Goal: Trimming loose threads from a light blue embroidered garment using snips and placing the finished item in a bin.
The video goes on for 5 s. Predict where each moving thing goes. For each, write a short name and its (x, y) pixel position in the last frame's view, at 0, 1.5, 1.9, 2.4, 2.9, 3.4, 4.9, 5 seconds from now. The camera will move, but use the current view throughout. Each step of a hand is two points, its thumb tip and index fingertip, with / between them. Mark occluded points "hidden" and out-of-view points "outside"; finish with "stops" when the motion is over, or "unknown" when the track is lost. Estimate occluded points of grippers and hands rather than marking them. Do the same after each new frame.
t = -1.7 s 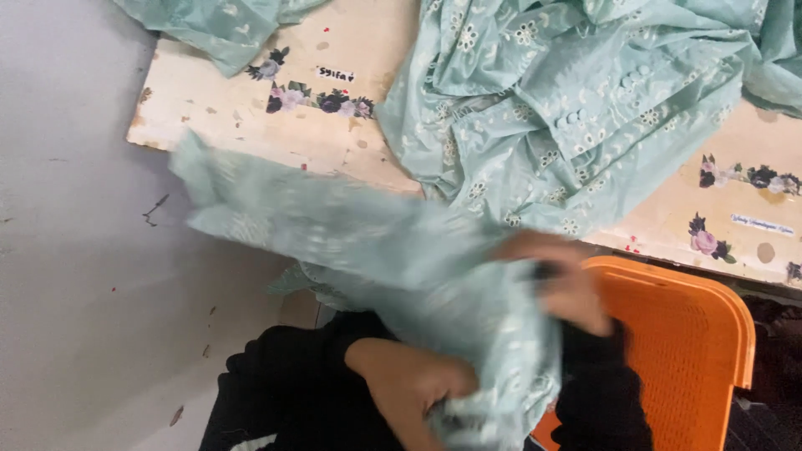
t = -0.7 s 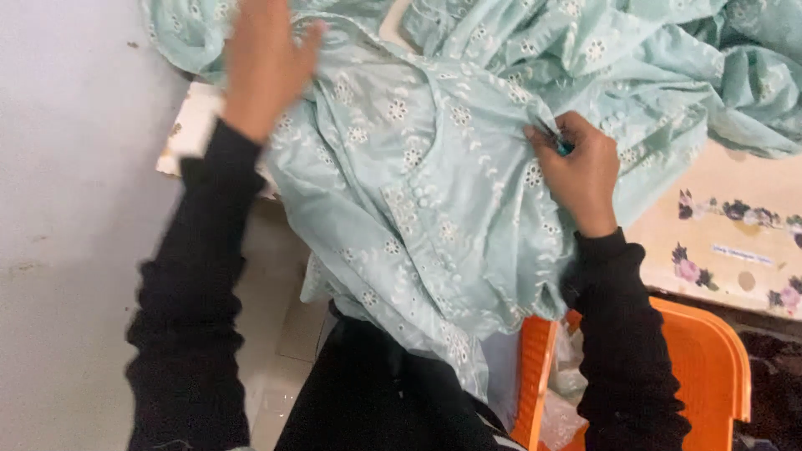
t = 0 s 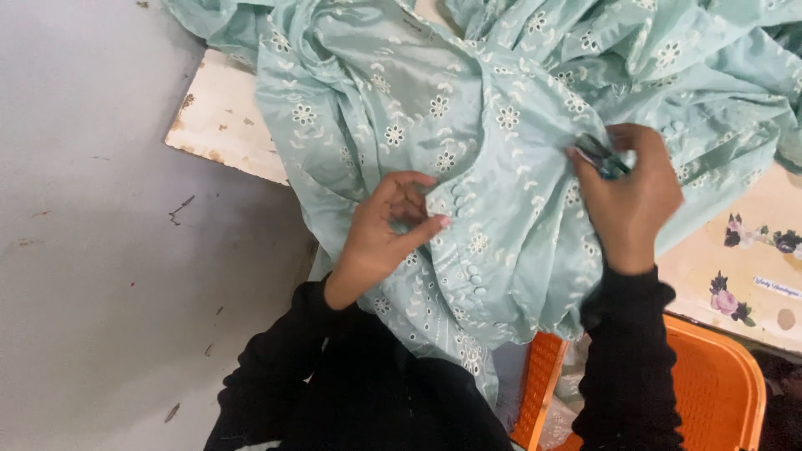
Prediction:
light blue embroidered garment: (445, 188) (533, 254) (484, 212) (505, 206) (488, 204) (473, 212) (475, 216) (481, 209)
teal and black thread snips: (601, 158) hidden (665, 138) (665, 240) (563, 218) (562, 221) (528, 298) (520, 295)
left hand: (445, 222)/(430, 180) (519, 171)/(545, 174) (443, 75)/(456, 75) (520, 253)/(497, 226) (461, 241)/(455, 234) (437, 231)/(428, 222) (455, 253)/(450, 254) (466, 252)/(443, 249)
right hand: (575, 151)/(613, 135) outside (670, 139)/(679, 135) (631, 226)/(665, 205) (547, 221)/(570, 198) (543, 219)/(569, 199) (494, 283)/(518, 273) (488, 281)/(512, 272)

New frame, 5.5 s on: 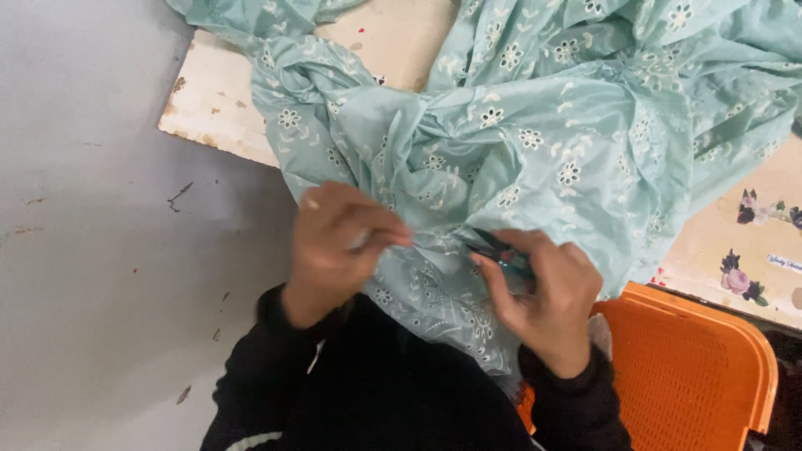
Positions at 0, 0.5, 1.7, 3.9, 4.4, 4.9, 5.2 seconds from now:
light blue embroidered garment: (482, 188) (486, 196) (479, 195) hidden (595, 173) (590, 177) (595, 188)
teal and black thread snips: (504, 256) hidden (538, 305) hidden (501, 214) (507, 233) (478, 209)
left hand: (411, 228)/(415, 240) (442, 230)/(435, 282) (470, 280)/(432, 312) (347, 73)/(330, 19) (453, 140)/(432, 93) (440, 169)/(419, 173) (442, 168)/(418, 172)
right hand: (475, 259)/(493, 235) (499, 261)/(501, 274) (511, 289)/(561, 291) unknown

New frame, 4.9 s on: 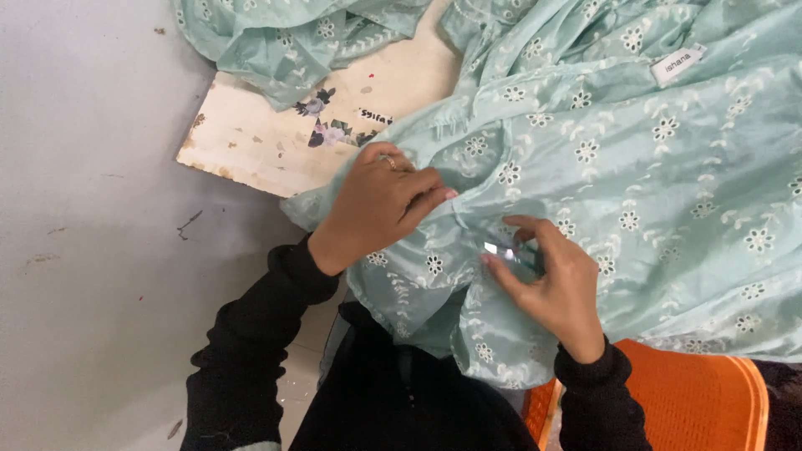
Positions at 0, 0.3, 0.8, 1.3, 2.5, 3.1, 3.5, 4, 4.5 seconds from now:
light blue embroidered garment: (589, 200) (594, 210) (596, 200) (594, 207) (604, 223) (603, 223) (598, 222) (596, 223) (612, 213)
teal and black thread snips: (511, 253) (485, 230) (534, 224) (514, 240) (533, 295) (501, 270) (506, 276) (487, 274) (550, 288)
left hand: (451, 193)/(430, 196) (453, 192)/(430, 195) (322, 268)/(301, 241) (454, 223)/(443, 151) (449, 252)/(424, 174) (450, 257)/(429, 182) (445, 258)/(424, 181) (445, 263)/(466, 249) (458, 144)/(459, 139)
right hand: (488, 263)/(506, 227) (460, 233)/(488, 214) (494, 220)/(527, 192) (477, 221)/(474, 214) (492, 272)/(492, 272) (491, 265)/(508, 262) (493, 269)/(510, 265) (477, 271)/(494, 262) (506, 273)/(538, 252)

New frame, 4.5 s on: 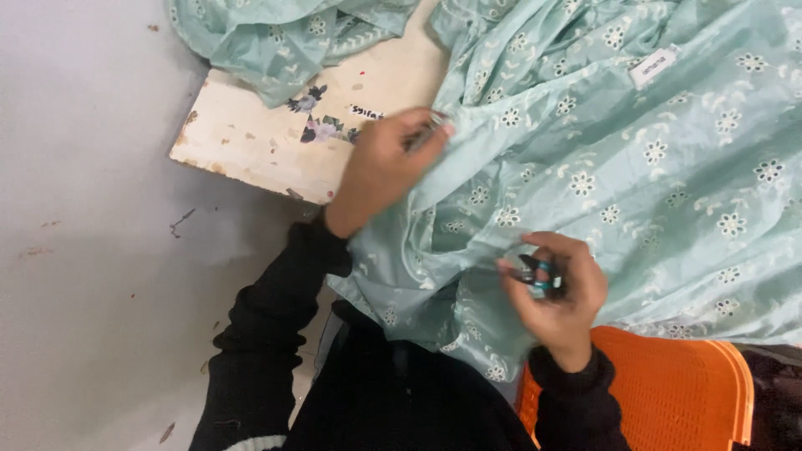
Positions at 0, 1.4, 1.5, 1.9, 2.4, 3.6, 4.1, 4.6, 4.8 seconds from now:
light blue embroidered garment: (595, 200) (555, 159) (546, 141) (570, 154) (591, 195) (599, 211) stops
teal and black thread snips: (539, 276) hidden hidden hidden hidden (503, 242) (511, 255) (510, 256) (509, 248)
left hand: (447, 137)/(449, 133) (214, 77)/(227, 47) (185, 7)/outside outside (350, 24)/(339, 7) (462, 229)/(457, 207) (462, 237)/(461, 220) (454, 234)/(466, 240) (455, 230)/(461, 225)

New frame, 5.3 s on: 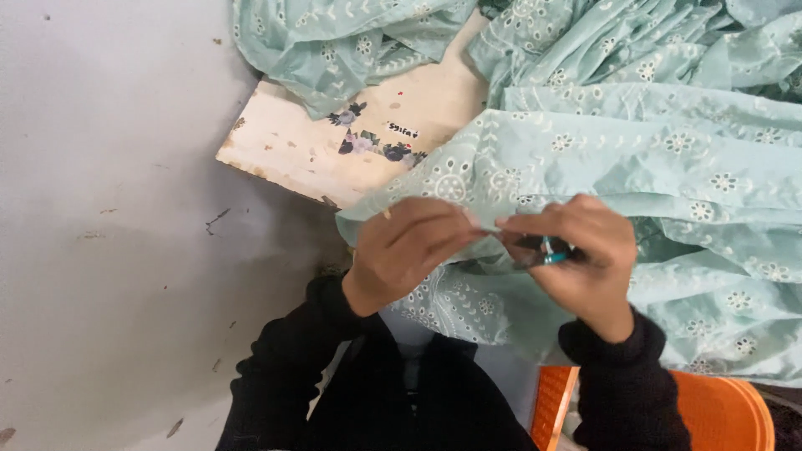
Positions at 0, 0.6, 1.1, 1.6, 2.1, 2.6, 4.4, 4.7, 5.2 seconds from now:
light blue embroidered garment: (620, 232) (630, 236) (589, 216) (579, 227) (604, 219) (611, 221) hidden (645, 197) (645, 197)
teal and black thread snips: (545, 251) (537, 270) (700, 85) (579, 192) (508, 302) (498, 295) hidden hidden (644, 331)
left hand: (478, 239)/(469, 217) (486, 249)/(495, 264) (396, 214)/(382, 189) (424, 261)/(441, 245) (478, 308)/(489, 255) (480, 312)/(495, 261) (449, 39)/(451, 29) (446, 298)/(460, 276) (339, 210)/(341, 212)
right hand: (502, 234)/(506, 229) (514, 267)/(525, 256) (655, 55)/(650, 92) (532, 185)/(553, 156) (508, 297)/(520, 295) (515, 284)/(508, 286) unknown

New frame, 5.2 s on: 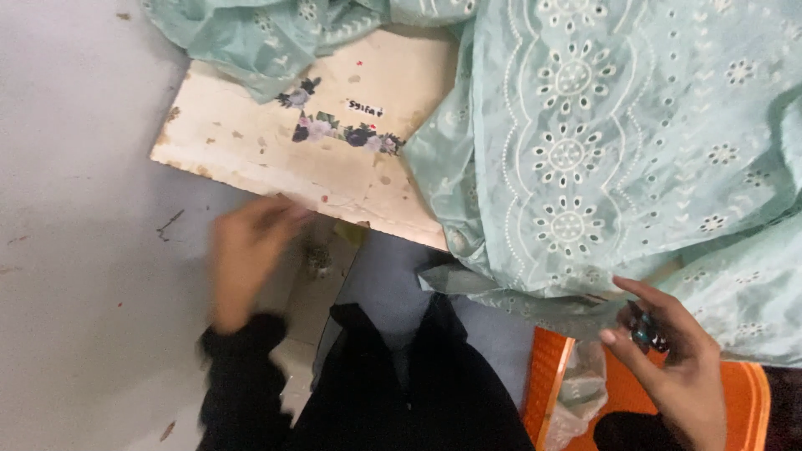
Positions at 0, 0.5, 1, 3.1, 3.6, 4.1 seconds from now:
light blue embroidered garment: (639, 175) (642, 189) (631, 202) (579, 149) (583, 150) (586, 150)
teal and black thread snips: (643, 328) (572, 361) (550, 339) (737, 213) hidden hidden
left hand: (303, 212)/(307, 212) (504, 318)/(512, 310) (482, 347)/(496, 327) unknown
right hand: (605, 328)/(616, 281) (544, 378)/(557, 336) (538, 328)/(550, 322) (744, 214)/(746, 201) unknown

